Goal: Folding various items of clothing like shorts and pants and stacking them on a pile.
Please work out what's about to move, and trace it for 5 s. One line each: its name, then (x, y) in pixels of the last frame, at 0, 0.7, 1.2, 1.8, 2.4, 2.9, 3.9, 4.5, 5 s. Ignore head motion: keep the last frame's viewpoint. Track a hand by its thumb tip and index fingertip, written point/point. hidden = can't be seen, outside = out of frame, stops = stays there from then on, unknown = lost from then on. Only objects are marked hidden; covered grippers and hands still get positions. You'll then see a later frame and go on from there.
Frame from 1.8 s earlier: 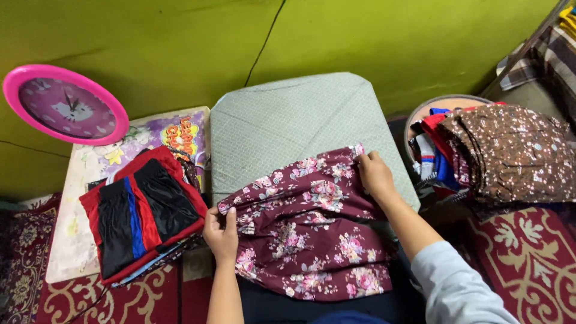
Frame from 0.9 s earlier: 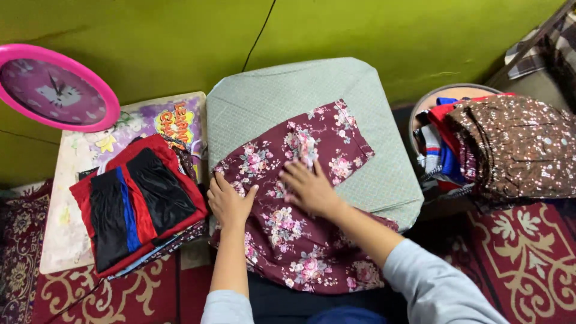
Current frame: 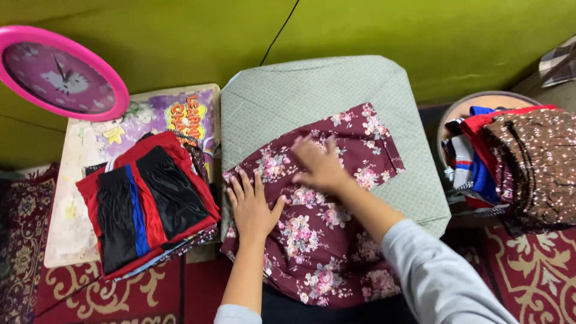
maroon floral shorts: (315, 207) (323, 224) (332, 228) (323, 146) (332, 182) (326, 181) (326, 181) (333, 184) (353, 197)
left hand: (284, 197)/(256, 173) (260, 180)/(229, 151) (241, 177)/(241, 167) (268, 205)/(271, 194) (270, 253)/(276, 242) (308, 211)/(299, 188) (294, 209)/(291, 192) (291, 218)/(294, 207) (311, 200)/(294, 168)
right hand: (290, 180)/(292, 144) (369, 176)/(373, 167) (396, 209)/(396, 195) (438, 181)/(433, 173) (451, 220)/(447, 202) (352, 208)/(357, 172) (375, 141)/(371, 138) (368, 145)/(371, 141) (319, 183)/(323, 167)

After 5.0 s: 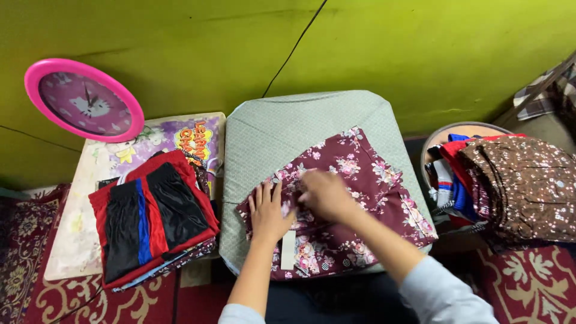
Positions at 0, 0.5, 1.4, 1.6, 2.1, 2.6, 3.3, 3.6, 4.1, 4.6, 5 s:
maroon floral shorts: (340, 209) (340, 209) (335, 214) (338, 213) (319, 119) (316, 166) (313, 193) stops
left hand: (294, 212)/(279, 183) (298, 217)/(275, 189) (263, 204)/(247, 177) (254, 208)/(253, 196) (220, 150)/(225, 133) (269, 228)/(273, 224) (260, 267)/(263, 261) (286, 226)/(284, 209) (292, 224)/(279, 201) (293, 227)/(281, 203) (294, 227)/(285, 205)
right hand: (302, 196)/(305, 182) (348, 170)/(361, 149) (369, 160)/(366, 151) (389, 190)/(384, 168) (402, 102)/(402, 82) (416, 199)/(413, 194) (429, 240)/(422, 233) (348, 204)/(342, 194) (368, 210)/(382, 182) (303, 243)/(304, 201) (362, 167)/(362, 163)

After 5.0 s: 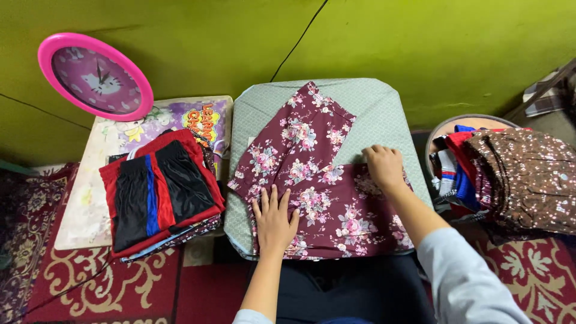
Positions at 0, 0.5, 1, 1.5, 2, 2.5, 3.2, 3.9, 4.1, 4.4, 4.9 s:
maroon floral shorts: (313, 182) (317, 183) (333, 198) (333, 203) (333, 203) (333, 203) (335, 214) (338, 108) (322, 159) (321, 174) (320, 184)
left hand: (297, 212)/(288, 191) (297, 214)/(298, 203) (294, 220)/(295, 220) (300, 208)/(274, 179) (297, 209)/(271, 179) (298, 205)/(271, 177) (260, 204)/(259, 191) (258, 159)/(258, 151) (273, 214)/(276, 206) (267, 242)/(270, 237) (297, 219)/(292, 187)
right hand: (366, 156)/(365, 153) (343, 142)/(342, 144) (378, 193)/(378, 187) (295, 212)/(295, 185) (304, 200)/(309, 165) (343, 144)/(346, 130) (390, 218)/(387, 186) (431, 118)/(430, 108) (427, 193)/(413, 189) (430, 218)/(421, 212) (290, 237)/(293, 202)

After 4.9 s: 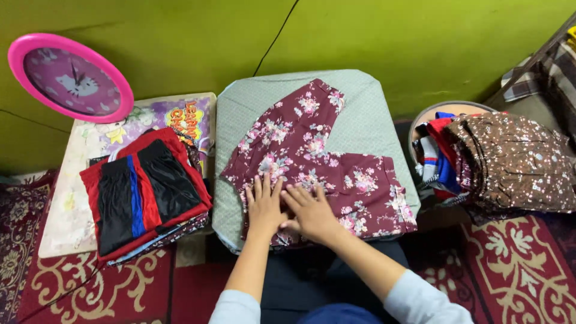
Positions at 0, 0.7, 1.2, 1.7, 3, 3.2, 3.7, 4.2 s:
maroon floral shorts: (311, 173) (311, 173) (311, 173) (305, 175) (326, 179) stops
left hand: (286, 210)/(280, 178) (295, 209)/(278, 178) (291, 203)/(272, 178) (285, 202)/(275, 187) (296, 189)/(275, 160) (298, 189)/(275, 158) (297, 189)/(275, 159) (289, 183)/(285, 179)
right hand: (280, 227)/(282, 193) (309, 204)/(319, 174) (367, 144)/(367, 137) (330, 114)/(334, 116) (295, 198)/(292, 166) (347, 153)/(353, 131) (299, 177)/(294, 146) (368, 176)/(364, 154)

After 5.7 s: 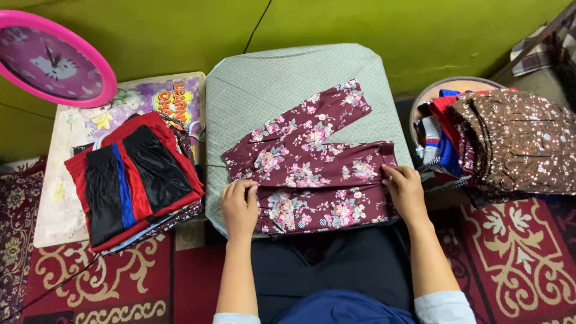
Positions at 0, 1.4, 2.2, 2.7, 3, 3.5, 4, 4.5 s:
maroon floral shorts: (313, 169) (314, 172) (329, 176) (345, 185) (338, 202) (316, 119) (316, 165) (321, 163)
left hand: (256, 186)/(256, 187) (252, 204)/(259, 194) (263, 208)/(267, 203) (265, 214)/(272, 209) (204, 198)/(208, 193) (235, 168)/(241, 164) (258, 211)/(259, 212) (229, 171)/(226, 152)
right hand: (382, 182)/(381, 169) (372, 138)/(371, 133) (421, 153)/(417, 147) (443, 191)/(438, 183) (476, 154)/(473, 152) (423, 143)/(417, 146) (401, 192)/(398, 190) (284, 201)/(265, 203)

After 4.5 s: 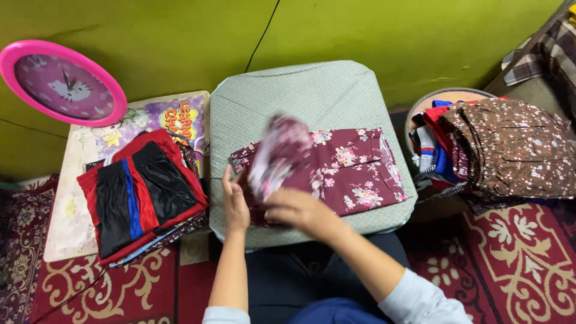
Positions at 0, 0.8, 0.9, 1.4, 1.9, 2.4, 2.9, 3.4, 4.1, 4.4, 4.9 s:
left hand: (232, 183)/(228, 165) (274, 200)/(257, 180) (274, 200)/(256, 180) (273, 199)/(255, 180) (261, 194)/(244, 175) (253, 198)/(238, 179) (269, 198)/(244, 175) (281, 207)/(260, 179) stops
right hand: (284, 210)/(266, 212) (303, 181)/(312, 154) (295, 179)/(301, 150) (300, 189)/(309, 160) (280, 230)/(281, 185) (272, 225)/(268, 206) (398, 167)/(381, 151) (279, 221)/(283, 185) (300, 193)/(305, 162) (343, 152)/(354, 130) (272, 179)/(276, 149)

